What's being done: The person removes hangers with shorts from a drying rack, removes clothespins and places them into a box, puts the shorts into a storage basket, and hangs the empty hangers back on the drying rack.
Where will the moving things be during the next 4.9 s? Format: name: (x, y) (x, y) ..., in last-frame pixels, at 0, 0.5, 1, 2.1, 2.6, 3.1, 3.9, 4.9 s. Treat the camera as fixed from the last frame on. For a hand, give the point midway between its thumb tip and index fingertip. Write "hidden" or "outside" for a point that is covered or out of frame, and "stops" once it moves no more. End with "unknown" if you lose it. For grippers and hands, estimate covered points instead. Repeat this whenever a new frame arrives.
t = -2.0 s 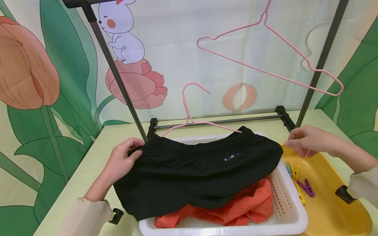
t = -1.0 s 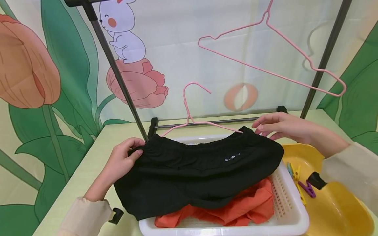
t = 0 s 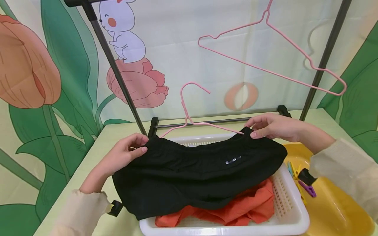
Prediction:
black shorts: (200, 172) (200, 172) (202, 172) (205, 172) (204, 171) (201, 167) (200, 164) (200, 163)
pink wire hanger with small hooks: (191, 132) (191, 131) (191, 127) (190, 127) (188, 128) (183, 126) (181, 124) (175, 121)
left hand: (149, 142) (153, 138) (159, 132) (170, 128) (167, 129) (163, 128) (161, 126) (157, 126)
right hand: (237, 131) (237, 133) (238, 132) (238, 135) (250, 141) (264, 143) (272, 146) (273, 143)

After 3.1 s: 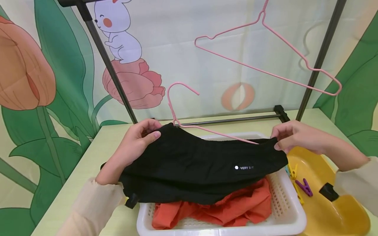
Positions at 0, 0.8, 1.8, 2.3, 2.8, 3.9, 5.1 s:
pink wire hanger with small hooks: (180, 127) (177, 125) (172, 122) (171, 121) (169, 113) (196, 114) (217, 126)
left hand: (160, 129) (158, 127) (153, 126) (152, 126) (148, 121) (170, 119) (187, 131)
right hand: (261, 143) (269, 146) (270, 143) (275, 143) (270, 147) (247, 172) (221, 124)

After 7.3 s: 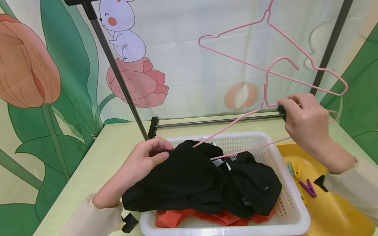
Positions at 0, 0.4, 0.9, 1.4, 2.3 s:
pink wire hanger with small hooks: (265, 125) (272, 120) (279, 114) (258, 112) (219, 96)
left hand: (169, 149) (161, 151) (156, 153) (156, 158) (160, 167)
right hand: (270, 103) (279, 99) (284, 94) (264, 92) (229, 77)

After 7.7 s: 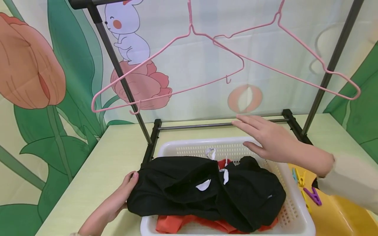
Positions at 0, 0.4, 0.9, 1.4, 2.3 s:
black shorts: hidden (209, 192) (209, 191) (213, 192) (218, 195)

